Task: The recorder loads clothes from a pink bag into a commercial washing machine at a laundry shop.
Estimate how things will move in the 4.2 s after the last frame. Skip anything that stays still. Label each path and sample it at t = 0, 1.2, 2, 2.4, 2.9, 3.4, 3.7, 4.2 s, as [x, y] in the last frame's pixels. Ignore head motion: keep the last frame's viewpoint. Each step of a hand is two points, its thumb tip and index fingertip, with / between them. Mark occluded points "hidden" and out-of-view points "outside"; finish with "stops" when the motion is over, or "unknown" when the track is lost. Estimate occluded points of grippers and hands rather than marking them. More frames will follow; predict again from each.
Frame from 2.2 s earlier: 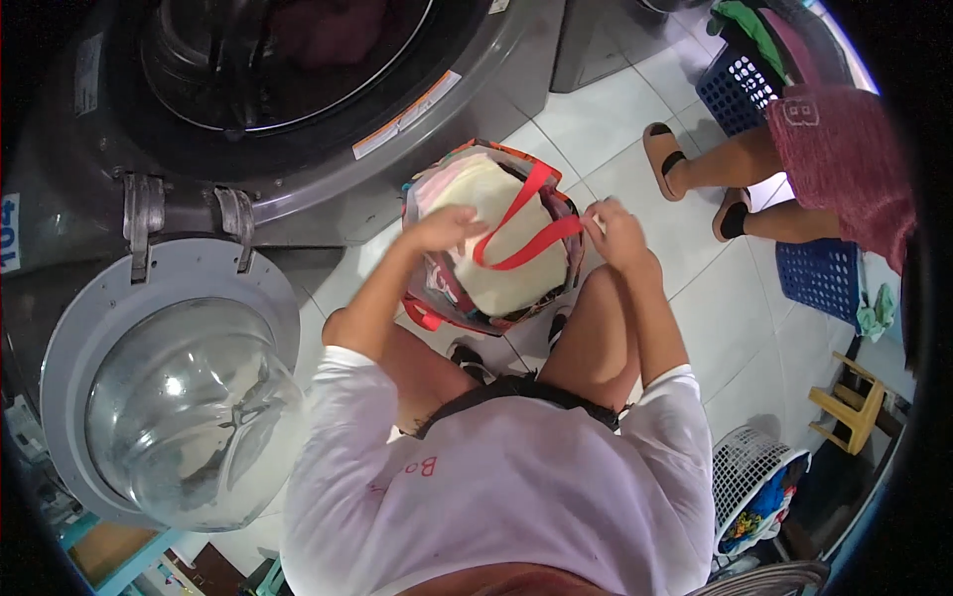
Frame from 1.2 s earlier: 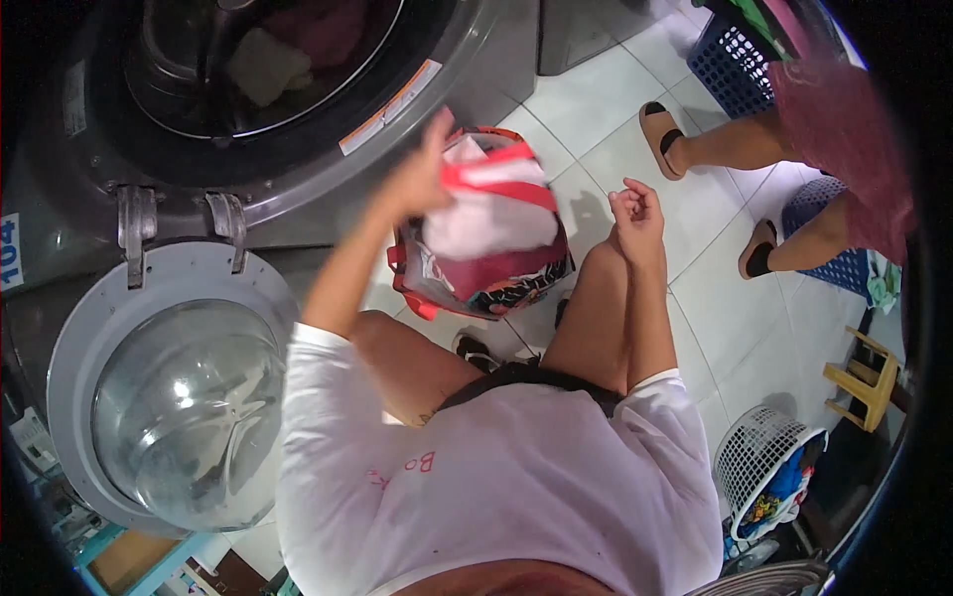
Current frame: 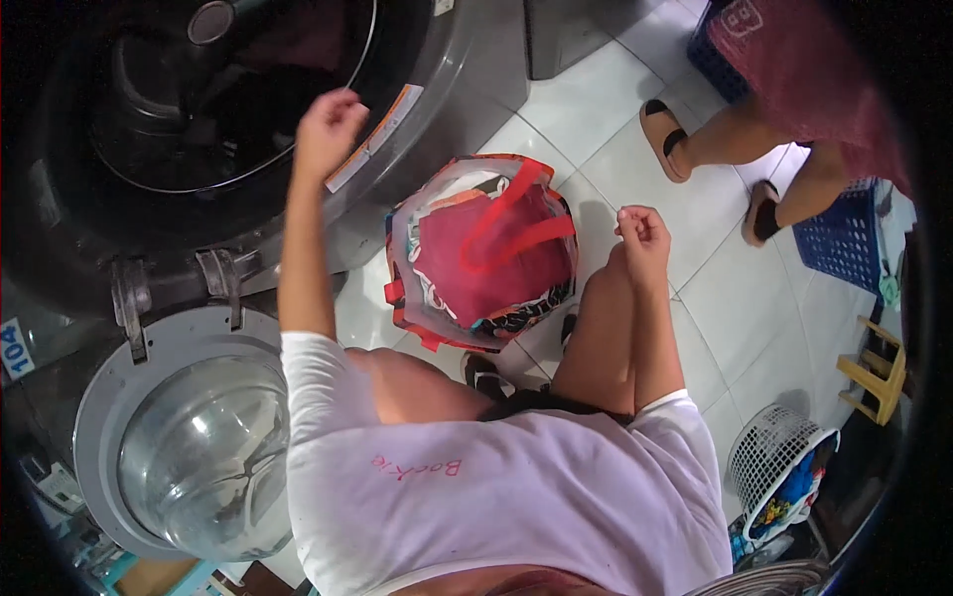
colorful tote bag with red handles: [481, 252] [476, 252] [492, 254] [482, 251] [489, 248] [513, 269] [491, 264] [498, 262]
dark pink clothes bundle: [491, 256] [189, 95] hidden hidden hidden hidden hidden hidden
orange towel and striped garment bundle: [459, 198] [459, 198] [475, 233] [232, 62] hidden hidden hidden hidden
coral and black striped clothes bundle: hidden hidden [526, 284] [526, 284] [510, 263] [394, 210] [234, 68] hidden
maroon and floral clothes bundle: hidden hidden hidden [438, 231] [438, 231] [438, 231] [438, 231] [348, 165]
left hand: [361, 116]/[347, 105] [170, 130]/[184, 120] [444, 220]/[437, 191] [200, 61]/[204, 60] [478, 261]/[449, 225] [331, 261]/[344, 238] [180, 71]/[186, 71] [321, 142]/[326, 134]
right hand: [616, 217]/[623, 211] [658, 175]/[634, 179] [669, 189]/[653, 190] [660, 181]/[643, 184] [658, 192]/[642, 196] [665, 185]/[645, 187] [656, 187]/[636, 191] [662, 193]/[639, 199]

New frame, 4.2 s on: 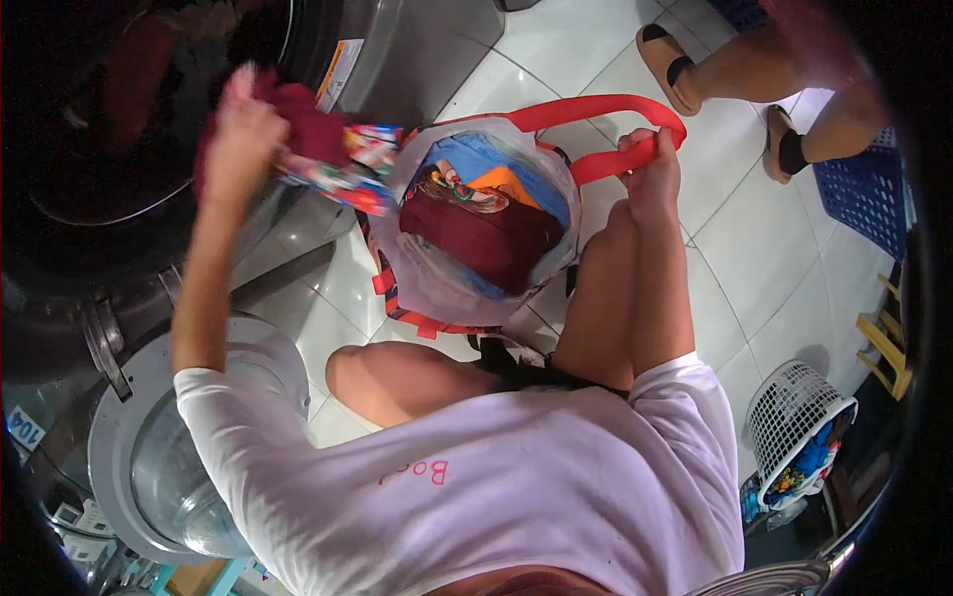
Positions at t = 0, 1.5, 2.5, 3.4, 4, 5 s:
colorful tote bag with red handles: [471, 225] [474, 242] [444, 235] [425, 250] [423, 243] [381, 320]
round washing machine door: [171, 454] [171, 454] [171, 454] [171, 454] [171, 454] [172, 548]
maroon, blue and orange clothes bundle: [484, 213] [281, 188] [140, 8] [140, 8] [140, 8] hidden
gray cloth: hidden [471, 214] [468, 227] [125, 114] [120, 138] [120, 138]
left hand: [252, 130]/[255, 120] [261, 292]/[252, 249] [436, 234]/[418, 234] [165, 101]/[170, 101] [221, 285]/[172, 261] [155, 556]/[172, 557]
right hand: [665, 129]/[635, 136] [639, 112]/[617, 123] [631, 147]/[621, 153] [606, 132]/[601, 144] [598, 118]/[583, 144] [358, 262]/[368, 261]

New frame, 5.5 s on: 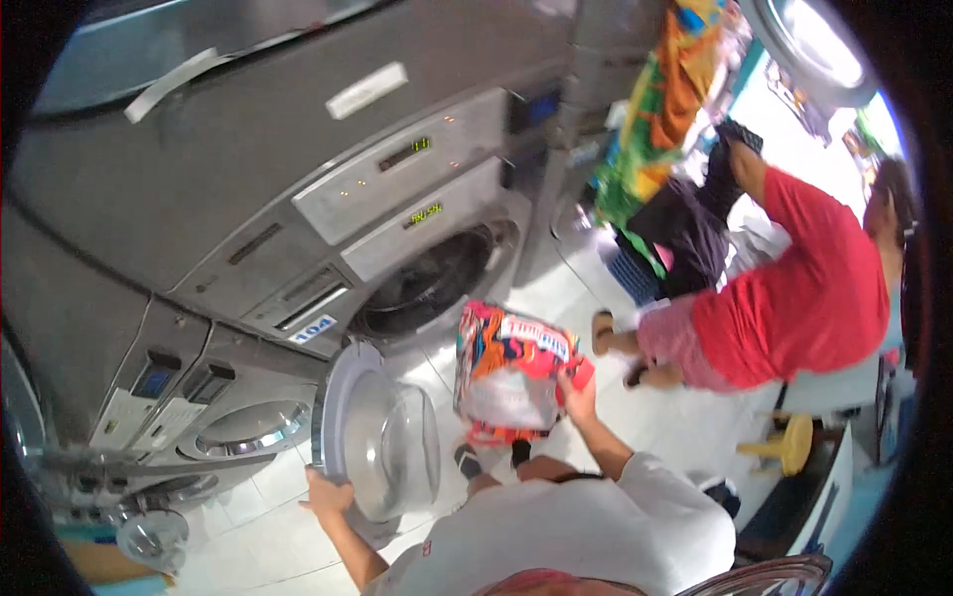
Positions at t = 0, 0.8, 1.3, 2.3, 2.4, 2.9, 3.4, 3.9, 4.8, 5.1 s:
colorful tote bag with red handles: [514, 370] [638, 435] [648, 476] [640, 440] [639, 440] [610, 418] [654, 426] [734, 478] [832, 417] [853, 353]
round washing machine door: [372, 444] [498, 370] [496, 296] [499, 262] [503, 261] [510, 246] [528, 255] hidden hidden hidden
left hand: [343, 485]/[308, 469] [511, 373]/[512, 358] [483, 275]/[505, 257] [472, 262]/[487, 242] [474, 262]/[487, 244] [473, 259]/[482, 247] [494, 274]/[499, 261] [663, 476]/[681, 473] [844, 382]/[845, 380] [863, 320]/[863, 319]
right hand: [563, 373]/[576, 357] [648, 426]/[657, 418] [664, 464]/[668, 467] [670, 479]/[673, 479] [668, 474]/[670, 474] [649, 461]/[649, 468] [672, 489]/[670, 486] [820, 488]/[821, 475] unknown

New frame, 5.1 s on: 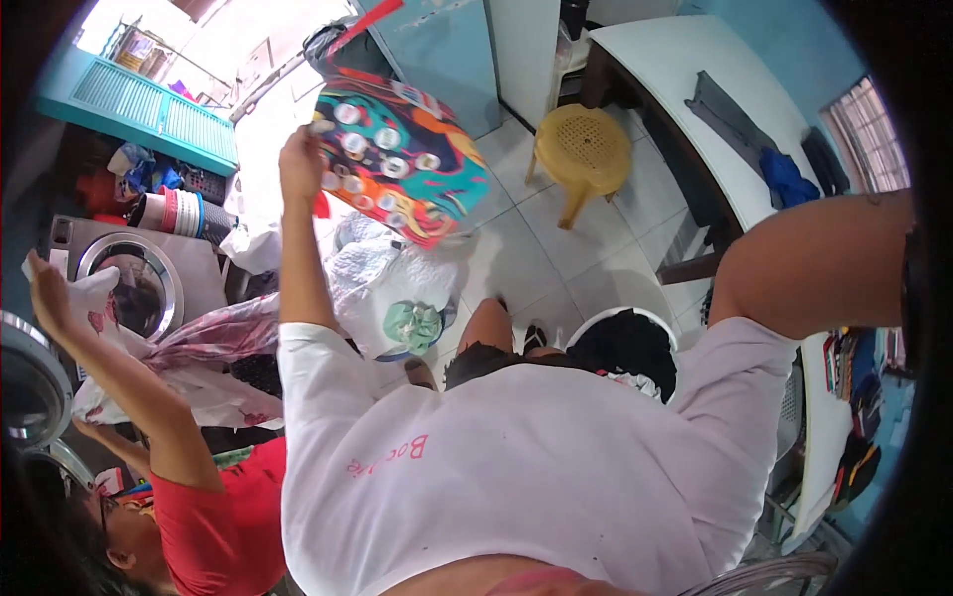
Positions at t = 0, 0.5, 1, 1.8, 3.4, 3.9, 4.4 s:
colorful tote bag with red handles: [396, 156] [333, 87] [357, 91] hidden hidden hidden hidden
left hand: [315, 140]/[316, 133] [309, 86]/[312, 73] [379, 122]/[378, 115] [590, 291]/[578, 290] outside outside outside
right hand: [853, 176]/[846, 97] outside outside outside outside outside outside

